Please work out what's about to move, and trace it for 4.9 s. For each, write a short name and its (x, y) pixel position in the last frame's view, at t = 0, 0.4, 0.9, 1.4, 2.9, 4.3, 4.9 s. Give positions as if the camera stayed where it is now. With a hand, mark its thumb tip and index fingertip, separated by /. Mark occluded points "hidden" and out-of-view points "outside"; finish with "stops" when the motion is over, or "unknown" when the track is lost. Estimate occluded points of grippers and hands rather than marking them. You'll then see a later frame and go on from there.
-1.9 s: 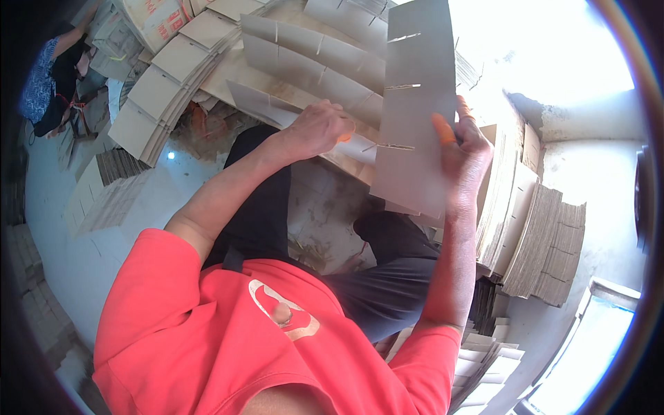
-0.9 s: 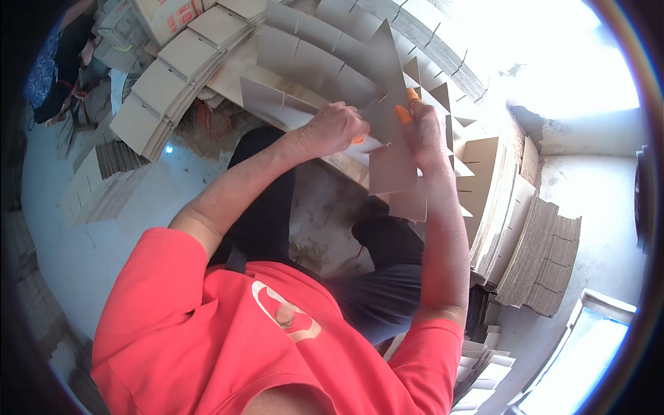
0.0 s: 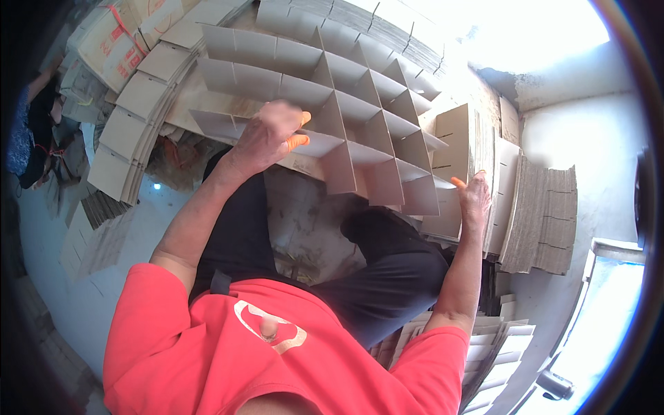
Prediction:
cardboard divider grid: (322, 112) (323, 113) (307, 113) (276, 96) (321, 113) (328, 82) (299, 77)
short slotted cardboard strip: (452, 166) (461, 157) (504, 98) (315, 82) (290, 107) stops
short slotted cardboard strip: hidden hidden hidden hidden (452, 159) (249, 70) (244, 76)
left hand: (302, 142)/(306, 118) (301, 142)/(303, 119) (266, 132)/(267, 114) (264, 125)/(264, 124) (287, 145)/(298, 102) (234, 103)/(239, 98) (241, 95)/(247, 90)
right hand: (462, 179)/(478, 176) (469, 171)/(474, 179) (512, 125)/(518, 120) (346, 75)/(350, 51) (461, 179)/(472, 177) (270, 56)/(266, 42) (254, 84)/(254, 77)

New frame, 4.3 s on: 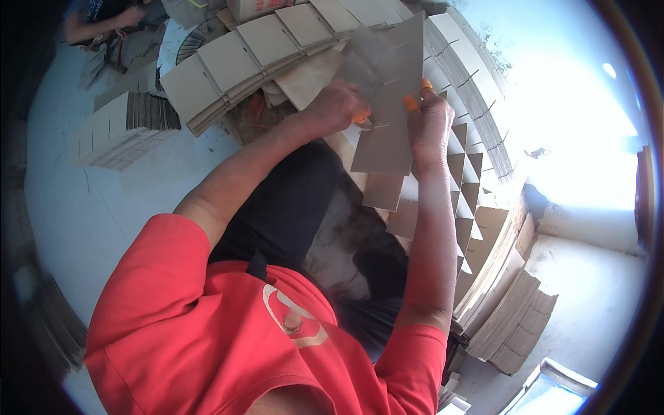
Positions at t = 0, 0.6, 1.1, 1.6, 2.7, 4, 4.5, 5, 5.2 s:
cardboard divider grid: (441, 150) (420, 129) (420, 138) (444, 172) (288, 24) hidden hidden hidden hidden
short slotted cardboard strip: (383, 191) (383, 191) (403, 132) hidden hidden hidden hidden hidden hidden
short slotted cardboard strip: (392, 99) (375, 95) (374, 99) hidden hidden hidden hidden hidden hidden
short slotted cardboard strip: hidden hidden hidden hidden (474, 251) (522, 227) (535, 233) stops
long slotted cardboard strip: hidden hidden hidden hidden hidden (486, 94) (481, 104) (462, 132) (458, 136)
left hand: (356, 113)/(364, 113) (365, 110)/(372, 109) (374, 120)/(411, 101) (419, 109)/(428, 108) (312, 54)/(313, 41) (493, 144)/(492, 140) (495, 163)/(504, 163) (481, 172)/(492, 170) (477, 183)/(486, 181)
right hand: (417, 103)/(419, 87) (381, 108)/(383, 102) (455, 135)/(475, 148) (446, 188)/(456, 168) (478, 264)/(488, 270) (513, 238)/(512, 241) (511, 239)/(511, 240) (509, 236)/(509, 238) (505, 234)/(506, 234)

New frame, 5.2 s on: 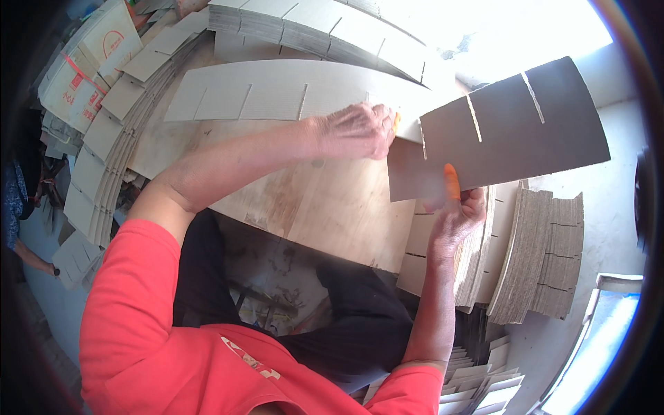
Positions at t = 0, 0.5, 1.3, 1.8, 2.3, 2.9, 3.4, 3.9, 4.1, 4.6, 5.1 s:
short slotted cardboard strip: (496, 135) (486, 126) (476, 126) (470, 125) (472, 122) (470, 126) (466, 144) (462, 142) (461, 141) (466, 138) (465, 126)
long slotted cardboard strip: (306, 91) (293, 115) (294, 159) (305, 161) (304, 165) (305, 168) (307, 189) (314, 192) (312, 194) (307, 201) (275, 225)
long slotted cardboard strip: hidden hidden (340, 30) (333, 34) (307, 55) (317, 76) (310, 146) (317, 156) (314, 156) (311, 162) (279, 175)
long slotted cardboard strip: hidden hidden hidden hidden hidden hidden (338, 23) (329, 23) (328, 20) (312, 46) (290, 45)
left hand: (371, 127)/(384, 117) (360, 146)/(381, 135) (396, 165)/(402, 135) (383, 68)/(384, 68) (382, 82)/(391, 77) (388, 121)/(389, 119) (412, 179)/(409, 150) (377, 65)/(374, 64) (386, 60)/(391, 56) (405, 62)/(409, 55) (391, 65)/(402, 54)
right hand: (449, 172)/(453, 169) (441, 167)/(443, 164) (434, 180)/(436, 165) (427, 173)/(430, 165) (425, 174)/(430, 167) (437, 167)/(441, 162) (458, 167)/(459, 175) (453, 167)/(454, 174) (454, 166)/(453, 173) (447, 175)/(448, 177) (451, 167)/(448, 182)

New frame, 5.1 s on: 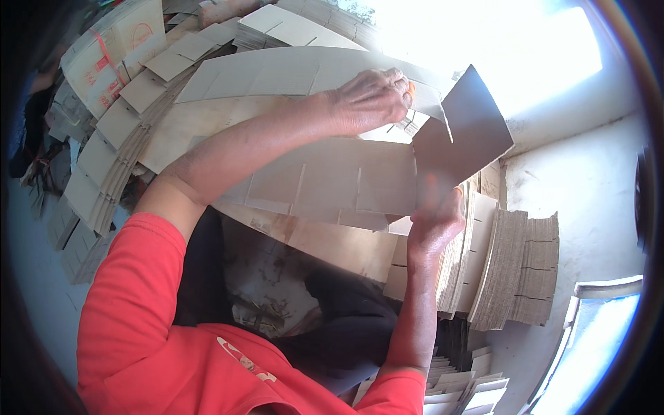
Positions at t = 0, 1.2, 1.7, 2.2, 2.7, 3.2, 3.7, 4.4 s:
short slotted cardboard strip: (446, 150) (369, 198) stops
long slotted cardboard strip: (299, 215) (276, 200) (276, 200) (280, 206) (269, 208) stops
long slotted cardboard strip: (303, 176) (292, 175) (289, 182) (254, 178) stops
long slotted cardboard strip: (316, 75) (265, 133) (267, 140) (256, 144) (256, 144) (256, 144) (254, 133) (265, 115)
short slotted cardboard strip: hidden (417, 229) (418, 225) (473, 211) (377, 184) (367, 184) (352, 183) (333, 184)
left hand: (390, 99)/(400, 90) (310, 160)/(312, 144) (315, 172)/(302, 162) (283, 202)/(278, 191) (283, 209)/(281, 201) (281, 208)/(272, 205) (300, 142)/(296, 132) (292, 119)/(288, 116)
right hand: (433, 183)/(431, 195) (442, 236)/(458, 237) (424, 258)/(437, 260) (471, 256)/(474, 256) (403, 231)/(420, 208) (391, 231)/(406, 207) (376, 228)/(387, 207) (358, 220)/(360, 203)

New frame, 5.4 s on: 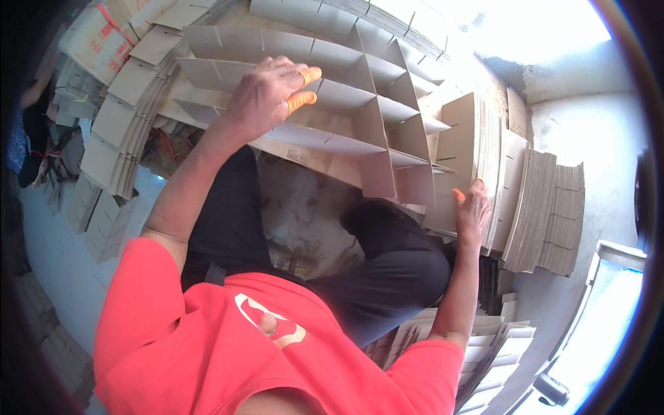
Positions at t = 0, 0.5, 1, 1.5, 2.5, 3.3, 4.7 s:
long slotted cardboard strip: (306, 138) (309, 136) (297, 133) (294, 129) (300, 126) (307, 134) (289, 132)
long slotted cardboard strip: (327, 95) (327, 95) (327, 95) (327, 95) (327, 95) (296, 87) (235, 90)
long slotted cardboard strip: (316, 54) (316, 54) (316, 54) (316, 54) (316, 54) (303, 52) (228, 47)
short slotted cardboard strip: (456, 156) (512, 130) (372, 83) (352, 83) (339, 92) (332, 107) (325, 111)
short slotted cardboard strip: hidden hidden hidden hidden hidden (457, 140) (403, 70)
left hand: (311, 98)/(316, 73) (300, 127)/(303, 103) (290, 126)/(288, 128) (296, 123)/(294, 124) (303, 118)/(301, 120) (307, 134)/(311, 117) (261, 127)/(260, 115)
right hand: (460, 191)/(475, 188) (495, 170)/(506, 174) (389, 113)/(411, 74) (364, 108)/(377, 73) (352, 96)/(352, 81) (429, 152)/(435, 133) (436, 118)/(448, 108)

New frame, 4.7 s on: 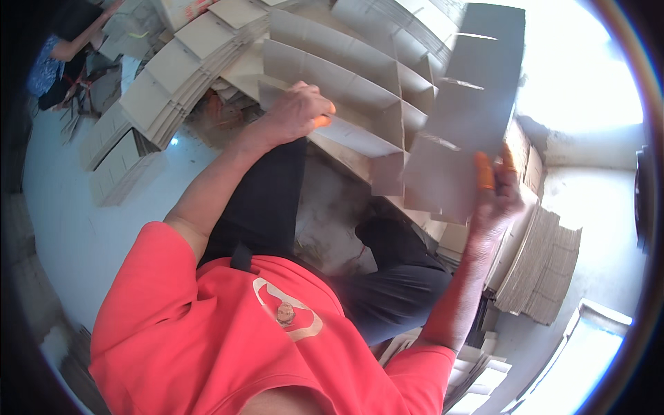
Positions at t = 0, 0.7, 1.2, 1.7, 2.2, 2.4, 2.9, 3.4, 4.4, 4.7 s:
short slotted cardboard strip: hidden (446, 127) (446, 127) (453, 142) (455, 141) stops
long slotted cardboard strip: (348, 135) (337, 132) (342, 127) (359, 131) (371, 140) (371, 140) (348, 129) (308, 117) (371, 140) (354, 124)
long slotted cardboard strip: (353, 91) (353, 91) (353, 91) (372, 91) (380, 99) (380, 99) (380, 99) (380, 99) (380, 99) (355, 81)
long slotted cardboard strip: (358, 54) (358, 54) (358, 54) (375, 59) (380, 62) (380, 62) (380, 62) (380, 62) (380, 62) (362, 51)
short slotted cardboard strip: hidden (415, 93) (415, 93) (428, 126) (426, 130) (426, 130) (426, 130) (426, 130) (426, 130) (432, 133)
short slotted cardboard strip: (389, 127) (389, 127) (389, 127) (394, 111) (394, 122) (394, 122) (394, 122) (394, 122) (394, 122) (400, 125)
short slotted cardboard strip: (469, 114) (378, 95) (363, 92) (352, 103) (352, 102) (352, 102) (352, 102) (352, 102) (352, 102) (358, 100)
short slotted cardboard strip: hidden hidden hidden (481, 190) (481, 191) (487, 192) (475, 106) (313, 54) (302, 81) (307, 81)
left hand: (326, 123)/(330, 112) (326, 116)/(326, 115) (335, 114)/(333, 112) (334, 117)/(336, 112) (331, 123)/(336, 100) (329, 121)/(335, 100) (297, 106)/(302, 84) (300, 100)/(302, 92) (315, 99)/(314, 94) (314, 102)/(330, 73)
right hand: (484, 160)/(494, 155) (405, 120)/(413, 129) (381, 109)/(387, 110) (387, 122)/(393, 124) (475, 226)/(489, 226) (486, 222)/(492, 228) (481, 165)/(491, 166) (360, 90)/(371, 61) (326, 116)/(331, 85) (369, 83)/(394, 76)

